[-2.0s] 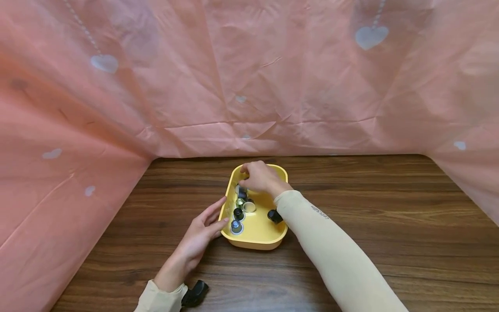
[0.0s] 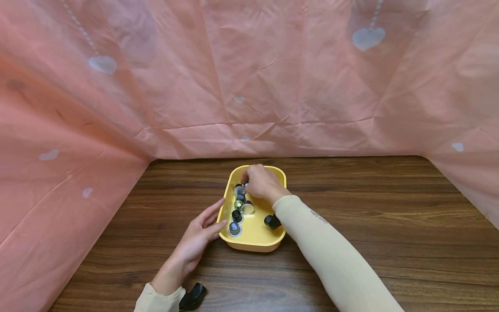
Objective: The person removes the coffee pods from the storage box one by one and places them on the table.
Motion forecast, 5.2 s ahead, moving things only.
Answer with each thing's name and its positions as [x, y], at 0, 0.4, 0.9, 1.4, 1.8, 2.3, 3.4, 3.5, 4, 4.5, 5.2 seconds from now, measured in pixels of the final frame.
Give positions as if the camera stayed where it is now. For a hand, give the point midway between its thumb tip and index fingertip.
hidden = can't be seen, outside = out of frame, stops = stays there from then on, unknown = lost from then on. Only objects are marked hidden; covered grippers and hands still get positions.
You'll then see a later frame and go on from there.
dark coffee pod with white foil lid: [247, 185] [253, 189] [261, 193] [262, 193] [262, 193] [263, 194] hidden hidden [265, 197] [266, 196] hidden
right hand: [250, 187] [252, 192] [257, 184] [259, 186] [262, 187] [266, 189] [265, 186] [266, 187] [267, 191] [266, 189] [271, 190]

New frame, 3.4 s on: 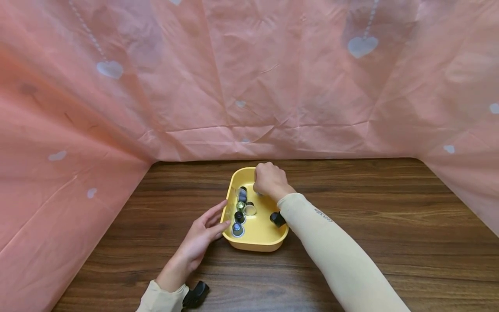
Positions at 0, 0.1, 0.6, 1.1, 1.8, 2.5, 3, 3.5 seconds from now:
dark coffee pod with white foil lid: hidden hidden [265, 197] [266, 196] hidden hidden [271, 166] [319, 166]
right hand: [265, 186] [266, 187] [267, 191] [266, 189] [270, 190] [268, 180] [275, 166] [321, 166]

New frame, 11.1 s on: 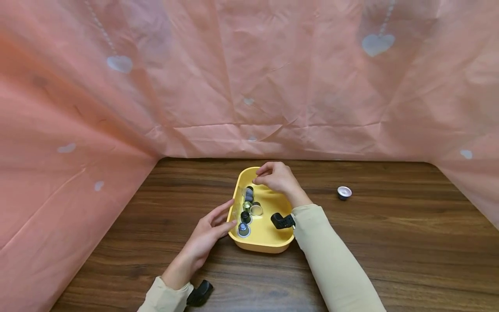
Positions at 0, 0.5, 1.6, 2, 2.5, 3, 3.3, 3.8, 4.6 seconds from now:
right hand: [259, 178] [252, 183] [250, 191] [249, 190] [248, 192] [252, 189] [253, 188] [255, 187] [264, 181]

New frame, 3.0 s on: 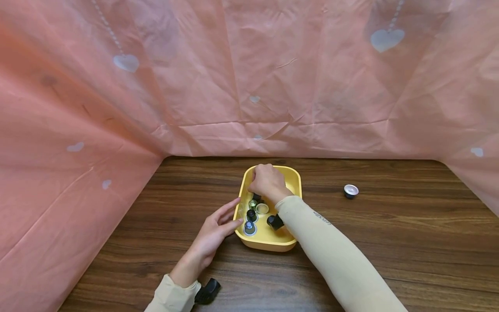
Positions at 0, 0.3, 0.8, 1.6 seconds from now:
right hand: [258, 188] [259, 187] [260, 186] [270, 179]

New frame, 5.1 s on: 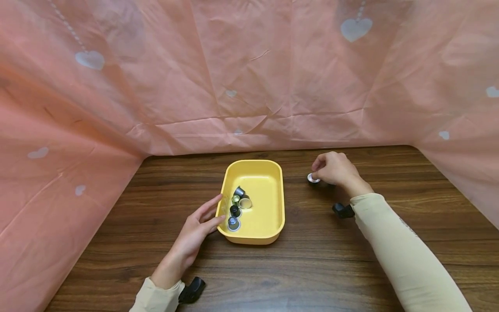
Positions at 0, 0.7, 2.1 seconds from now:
right hand: [316, 173] [316, 169] [291, 162]

